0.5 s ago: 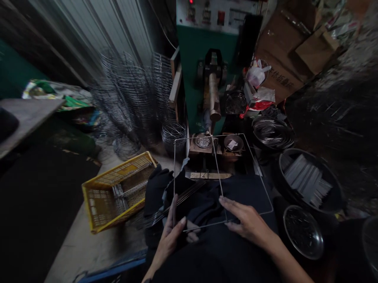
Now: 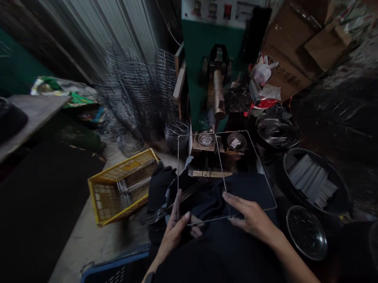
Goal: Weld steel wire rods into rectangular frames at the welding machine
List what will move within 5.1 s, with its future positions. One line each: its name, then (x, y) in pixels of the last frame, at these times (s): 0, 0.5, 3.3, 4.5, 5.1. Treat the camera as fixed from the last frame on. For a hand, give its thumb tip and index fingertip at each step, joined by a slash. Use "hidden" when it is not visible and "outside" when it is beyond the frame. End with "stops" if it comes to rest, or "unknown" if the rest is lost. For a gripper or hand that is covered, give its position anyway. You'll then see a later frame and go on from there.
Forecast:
rectangular steel wire frame: (223, 176) (218, 158) (240, 149) (224, 146) (210, 141)
straight steel cross rod: (223, 175) (220, 157) (241, 157) (222, 155) (206, 148)
small metal piece: hidden hidden (302, 217) (284, 173) (214, 146)
left hand: (191, 213)/(178, 194) (193, 191)/(182, 176) (224, 153)/(219, 156) (207, 156)/(208, 159) (195, 157)/(197, 160)
right hand: (233, 218)/(223, 195) (225, 195)/(221, 176) (301, 216)/(304, 217) (286, 172)/(283, 171) (212, 144)/(213, 149)

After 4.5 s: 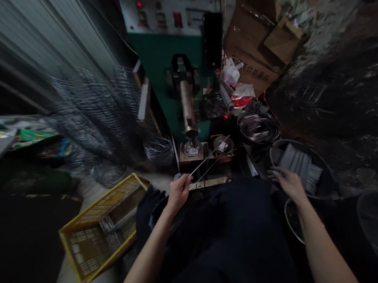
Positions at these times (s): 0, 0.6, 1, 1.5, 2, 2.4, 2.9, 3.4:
rectangular steel wire frame: (207, 161) (191, 159) (191, 157) (192, 154) (191, 153) (190, 152) (193, 149) (193, 148)
straight steel cross rod: (207, 171) (188, 167) (187, 163) (188, 161) (187, 160) (186, 159) (190, 154) (189, 159)
small metal piece: (272, 172) (196, 163) (194, 159) (196, 156) (194, 153) (193, 152) (197, 151) (198, 147)
left hand: (190, 178)/(193, 180) (177, 183)/(180, 184) (177, 182)/(181, 183) (178, 181)/(182, 183) (178, 179)/(182, 183) (178, 177)/(181, 180) (179, 173)/(182, 178) (179, 165)/(180, 172)
right hand: (274, 171)/(271, 169) (194, 162)/(196, 166) (193, 157)/(195, 162) (195, 156)/(197, 160) (194, 153)/(198, 159) (193, 152)/(197, 158) (196, 150)/(201, 156) (198, 146)/(202, 152)

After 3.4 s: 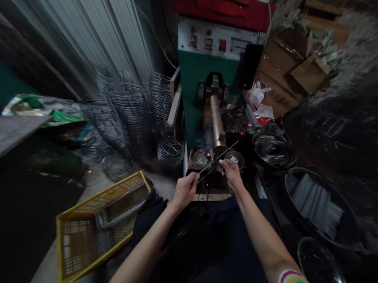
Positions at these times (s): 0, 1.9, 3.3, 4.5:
left hand: (198, 176)/(197, 184) (96, 251)/(94, 257) (179, 233)/(175, 233) (130, 204)/(132, 205)
right hand: (220, 160)/(222, 167) (207, 237)/(208, 234) (206, 229)/(206, 227) unknown

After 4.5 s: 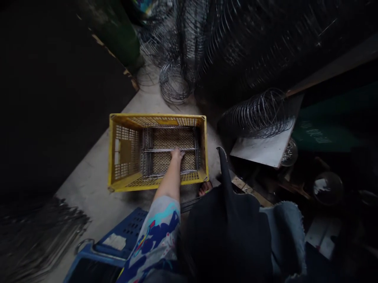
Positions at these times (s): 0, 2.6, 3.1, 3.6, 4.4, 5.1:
dark blue denim cloth: (248, 232) (243, 226) (255, 269) outside (251, 264) (255, 265)
left hand: (177, 144)/(178, 145) (208, 220)/(204, 199) unknown

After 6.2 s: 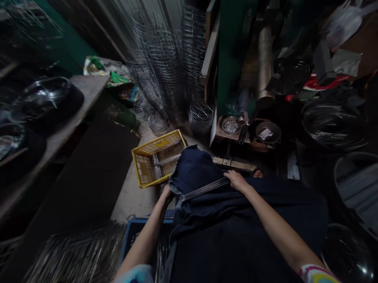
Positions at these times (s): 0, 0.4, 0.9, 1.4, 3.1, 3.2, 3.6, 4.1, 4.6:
rectangular steel wire frame: hidden hidden (204, 182) (220, 153) (266, 204) (251, 193) (248, 185) (248, 182) (255, 191)
straight steel cross rod: hidden hidden hidden hidden hidden hidden (371, 197) (288, 195) (234, 184)
right hand: (233, 181)/(224, 178) (231, 181)/(226, 177) (222, 172)/(221, 173) (240, 154)/(238, 152) unknown

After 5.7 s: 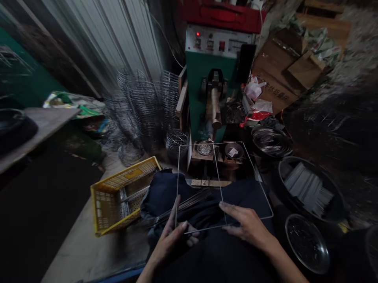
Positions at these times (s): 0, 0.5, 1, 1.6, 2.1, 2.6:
rectangular steel wire frame: (220, 184) (220, 182) (220, 178) (217, 161) (208, 127) (205, 125)
straight steel cross rod: (220, 184) (219, 182) (220, 178) (218, 161) (208, 124) (205, 122)
left hand: (187, 221)/(177, 202) (187, 218)/(178, 200) (190, 215)/(178, 197) (191, 190)/(182, 174) (191, 145)/(183, 137) (189, 144)/(180, 136)
right hand: (227, 229)/(219, 205) (227, 226)/(219, 203) (227, 222)/(219, 199) (221, 194)/(218, 177) (211, 135)/(213, 137) (206, 133)/(211, 135)

